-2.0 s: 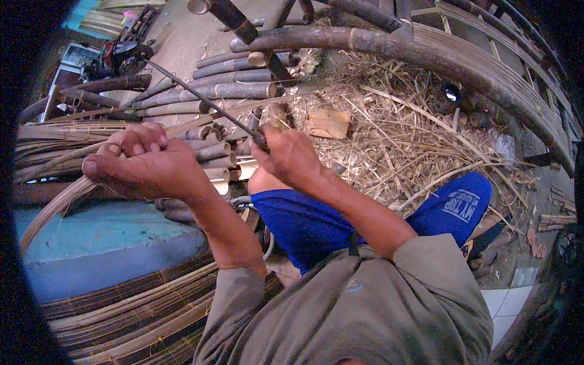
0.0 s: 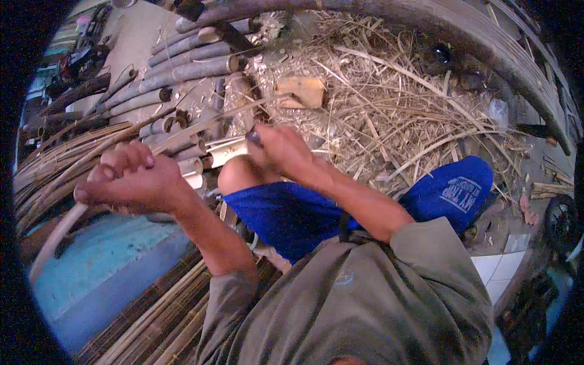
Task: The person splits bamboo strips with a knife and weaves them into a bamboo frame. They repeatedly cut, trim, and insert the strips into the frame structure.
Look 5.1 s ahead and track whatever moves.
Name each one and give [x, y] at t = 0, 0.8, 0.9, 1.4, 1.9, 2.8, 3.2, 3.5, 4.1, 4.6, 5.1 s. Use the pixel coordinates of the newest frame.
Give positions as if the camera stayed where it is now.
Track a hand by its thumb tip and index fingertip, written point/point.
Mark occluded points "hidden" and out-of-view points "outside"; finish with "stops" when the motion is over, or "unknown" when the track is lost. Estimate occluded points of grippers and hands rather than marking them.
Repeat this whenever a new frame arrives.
long knife with dark handle: [228, 123] [255, 102] [272, 91] [300, 105] [330, 114] hidden hidden hidden hidden hidden hidden
long thin bamboo strip: [169, 142] [178, 118] [180, 117] [179, 118] [154, 144] [251, 72] [150, 57] [64, 57] [81, 80] [74, 97] [79, 89]
left hand: [72, 202]/[115, 180] [59, 171]/[95, 166] [62, 168]/[95, 164] [65, 169]/[90, 164] [85, 186]/[99, 172] [211, 77]/[226, 66] [210, 57]/[163, 8] [76, 66]/[72, 67] [102, 93]/[93, 89] [94, 109]/[86, 102] [97, 104]/[89, 99]
right hand: [249, 151]/[258, 140] [271, 127]/[280, 125] [291, 116]/[298, 113] [307, 127]/[314, 125] [325, 134]/[325, 143] [478, 32]/[442, 40] [132, 15]/[172, 22] unknown

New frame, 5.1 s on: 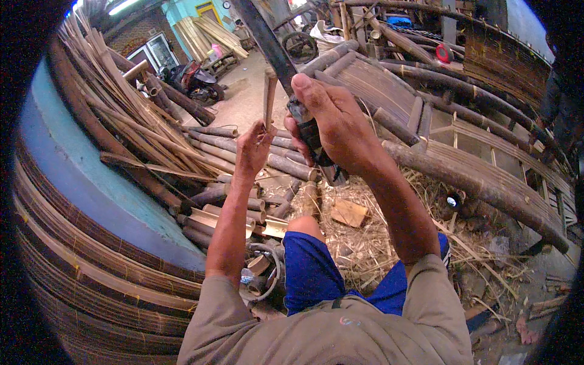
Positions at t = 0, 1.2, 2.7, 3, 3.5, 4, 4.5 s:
long knife with dark handle: [276, 57] [268, 34] [308, 46] [335, 46] [378, 50] [418, 58] [390, 33]
long thin bamboo strip: [268, 114] [254, 92] [264, 111] [282, 89] [286, 102] [352, 60] [344, 61]
left hand: [271, 130]/[268, 124] [263, 108]/[259, 102] [264, 135]/[264, 131] [284, 101]/[280, 94] [288, 121]/[284, 118] [320, 5]/outside outside
right hand: [301, 77]/[296, 118] [256, 51]/[261, 47] [316, 21]/[323, 41] [361, 13]/[370, 36] [382, 13]/[387, 38] [399, 7]/[404, 37] [383, 51]/[393, 59]

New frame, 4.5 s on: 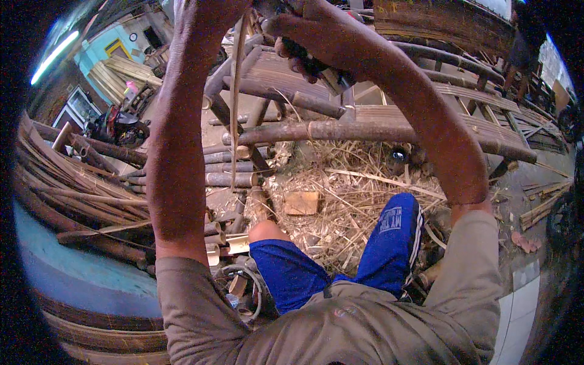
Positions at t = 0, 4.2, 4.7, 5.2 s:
long knife with dark handle: [278, 14] [205, 122] [206, 141] [282, 97]
long thin bamboo strip: [237, 59] hidden [196, 122] [249, 116]
right hand: [274, 35]/[289, 39] [224, 142]/[240, 147] [225, 157]/[237, 152] [294, 119]/[303, 118]

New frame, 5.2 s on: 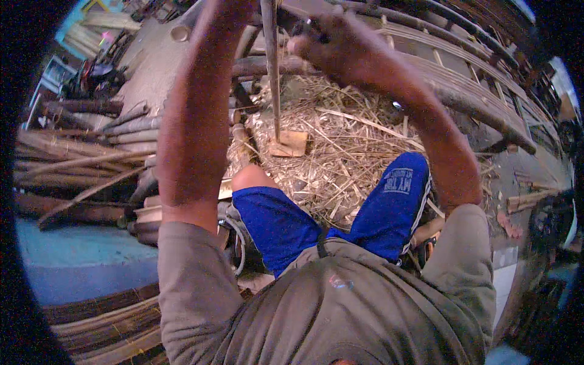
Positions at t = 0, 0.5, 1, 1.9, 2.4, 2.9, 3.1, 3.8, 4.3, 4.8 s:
long knife with dark handle: [287, 18] [321, 10] [310, 23] [255, 125] [262, 124] [250, 129] [272, 137] [218, 146] [292, 153] [298, 163]
long thin bamboo strip: [240, 39] [309, 41] [298, 42] [223, 100] [221, 104] [209, 112] [211, 112] [199, 126] [203, 121] [206, 120]
right hand: [302, 45]/[312, 46] [332, 36]/[337, 26] [314, 45]/[325, 45] [269, 152]/[279, 149] [266, 145]/[273, 145] [256, 149]/[262, 148] [271, 153]/[277, 153] [265, 165]/[273, 165] [289, 172]/[296, 175] [302, 187]/[308, 193]

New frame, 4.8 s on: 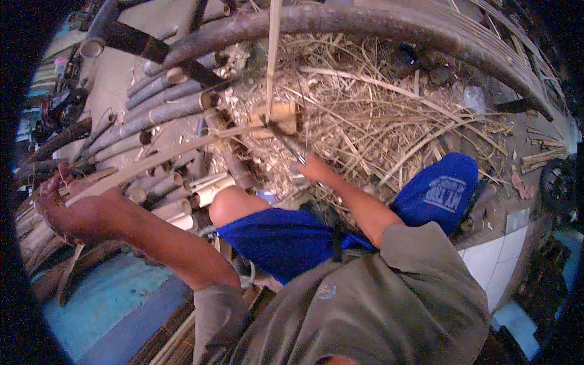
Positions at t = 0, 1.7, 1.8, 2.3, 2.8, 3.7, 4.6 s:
long knife with dark handle: [286, 141] [192, 170] [214, 159] [241, 140] [274, 129] [289, 142] [146, 205]
long thin bamboo strip: [141, 166] [157, 215] [157, 214] [162, 198] [169, 190] [144, 187] [147, 240]
left hand: [49, 197]/[55, 181] [79, 274]/[78, 254] [77, 277]/[76, 257] [69, 271]/[72, 258] [67, 277]/[73, 265] [55, 247]/[73, 226] [83, 313]/[100, 269]
right hand: [297, 170]/[305, 174] [242, 190]/[251, 178] [249, 182]/[259, 172] [261, 163]/[269, 157] [276, 155]/[284, 152] [306, 171]/[315, 169] [215, 221]/[217, 200]

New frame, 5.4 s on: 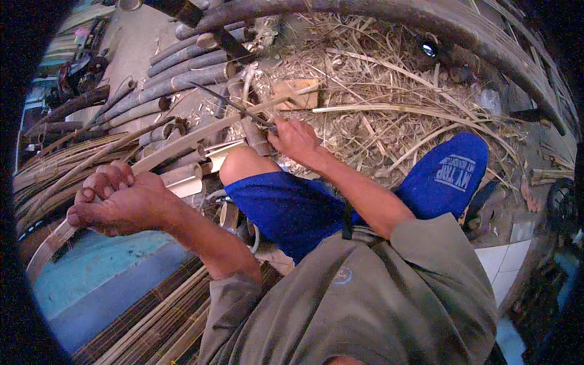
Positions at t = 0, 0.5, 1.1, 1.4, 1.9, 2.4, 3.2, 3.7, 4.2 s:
long knife with dark handle: [235, 106] [233, 118] [300, 108] [221, 131] [298, 112] [312, 110] [218, 126] [238, 115] [268, 102]
long thin bamboo strip: [160, 156] [161, 144] [163, 143] [166, 147] [165, 148] [148, 153] [157, 159] [159, 156] [170, 135]
left hand: [63, 226]/[94, 191] [60, 204]/[88, 183] [62, 197]/[84, 183] [64, 226]/[88, 195] [67, 220]/[89, 194] [70, 221]/[87, 183] [76, 230]/[105, 188] [76, 236]/[99, 194] [62, 213]/[88, 184]
right hand: [263, 140]/[272, 132] [270, 137]/[278, 128] [315, 132]/[323, 131] [270, 149]/[278, 140] [304, 133]/[311, 129] [323, 132]/[331, 128] [255, 155]/[264, 141] [267, 138]/[277, 132] [290, 126]/[298, 118]

